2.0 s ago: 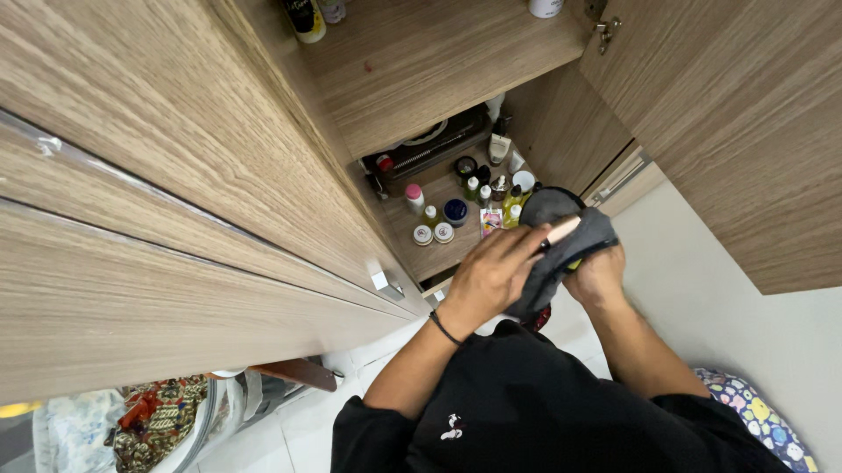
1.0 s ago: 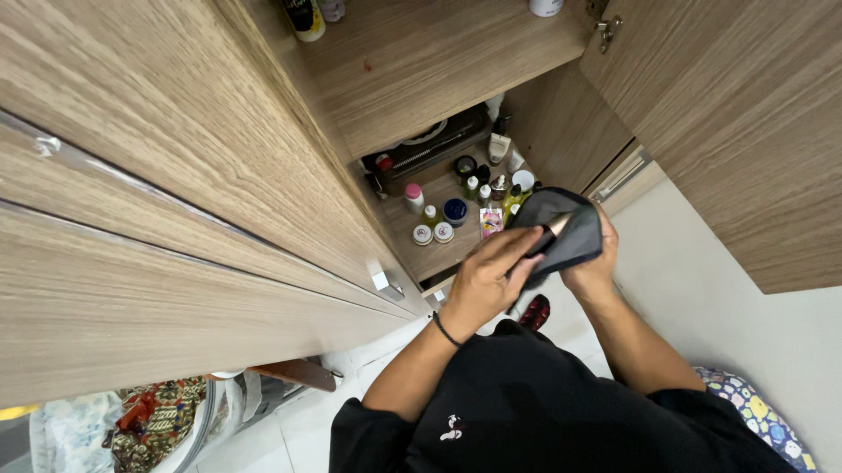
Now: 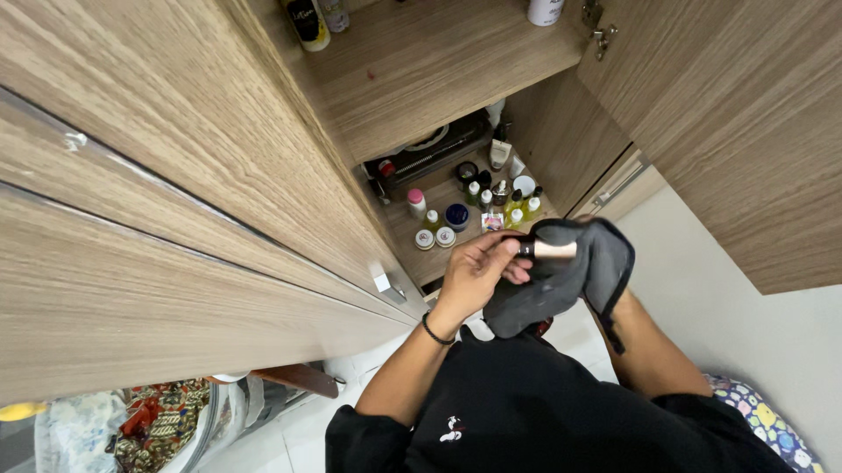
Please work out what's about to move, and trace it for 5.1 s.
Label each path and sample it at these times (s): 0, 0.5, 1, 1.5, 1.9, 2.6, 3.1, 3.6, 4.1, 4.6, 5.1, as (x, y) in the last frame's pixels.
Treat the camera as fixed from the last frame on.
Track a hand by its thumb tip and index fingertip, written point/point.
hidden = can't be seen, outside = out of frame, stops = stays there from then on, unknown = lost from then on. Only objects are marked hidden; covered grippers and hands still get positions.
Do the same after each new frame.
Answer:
gray and green cleaning cloth: (572, 276) (571, 260) (572, 274) (549, 283) (555, 279) (593, 232) (625, 255) (633, 249) (637, 252) stops
dark bottle with rose-gold cap: (535, 248) (556, 240) (569, 233) (533, 238) (529, 240) (563, 161) outside outside hidden hidden hidden
left hand: (513, 245)/(524, 236) (534, 273)/(555, 249) (553, 275)/(557, 251) (529, 271)/(522, 259) (532, 246)/(525, 212) (568, 165)/(562, 131) outside (402, 1)/outside outside outside outside
right hand: (571, 238)/(554, 230) (568, 237)/(555, 232) (555, 248)/(557, 245) (540, 278)/(530, 237) (545, 294)/(535, 239) (602, 215)/(597, 202) (645, 236)/(633, 227) (656, 231)/(646, 222) (656, 235)/(649, 229) (661, 240)/(654, 231) (658, 242)/(651, 241)

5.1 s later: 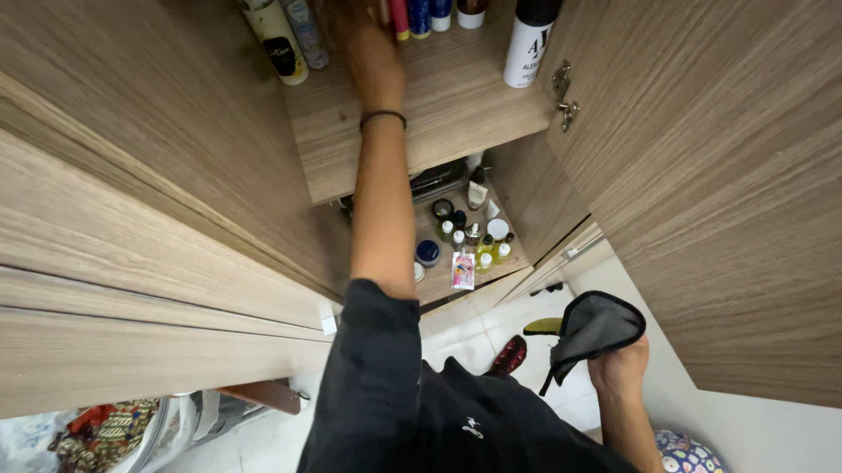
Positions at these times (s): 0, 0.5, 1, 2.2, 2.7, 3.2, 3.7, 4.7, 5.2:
gray and green cleaning cloth: (595, 328) (587, 337) (589, 322) (553, 326) (529, 328) (531, 334) (480, 328) (486, 330) (476, 328)
yellow-green dropper bottle with white cap: (484, 261) (484, 261) (484, 261) (476, 260) (516, 297) (512, 294) (469, 298) (468, 302) (463, 285)
left hand: (376, 14)/outside (381, 51)/(384, 42) (458, 237)/(462, 232) (479, 265)/(478, 250) (505, 287)/(500, 276) (500, 319)/(501, 284) (477, 320)/(467, 287) (469, 325)/(470, 287) (456, 285)/(459, 269)
right hand: (612, 317)/(606, 314) (612, 322)/(605, 311) (624, 315)/(603, 295) (576, 321)/(561, 304) (527, 321)/(540, 292) (512, 311)/(524, 285) (469, 318)/(491, 297) (481, 321)/(497, 297) (476, 319)/(485, 301)

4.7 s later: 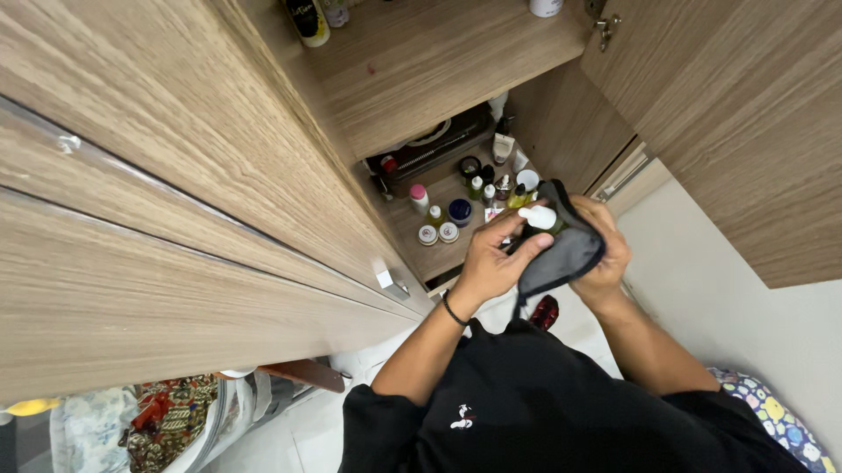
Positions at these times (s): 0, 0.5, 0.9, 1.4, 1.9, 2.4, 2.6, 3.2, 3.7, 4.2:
gray and green cleaning cloth: (562, 250) (543, 258) (563, 259) (545, 257) (552, 268) (549, 262) (558, 265) (556, 263) (577, 265) (575, 223)
yellow-green dropper bottle with white cap: (546, 221) (530, 213) (540, 217) (546, 213) (558, 220) (549, 219) (547, 216) (555, 218) (556, 230) (559, 190)
left hand: (551, 242)/(545, 207) (525, 212)/(522, 200) (532, 225)/(539, 201) (540, 234)/(535, 195) (555, 242)/(542, 210) (561, 243)/(533, 217) (542, 231)/(527, 211) (549, 239)/(535, 198) (568, 242)/(555, 211) (563, 195)/(551, 171)
right hand: (554, 243)/(570, 215) (543, 249)/(548, 231) (549, 244)/(562, 216) (560, 238)/(567, 224) (558, 242)/(573, 222) (549, 242)/(570, 217) (561, 243)/(573, 221) (555, 251)/(580, 219) (564, 241)/(575, 210) (587, 216)/(602, 215)

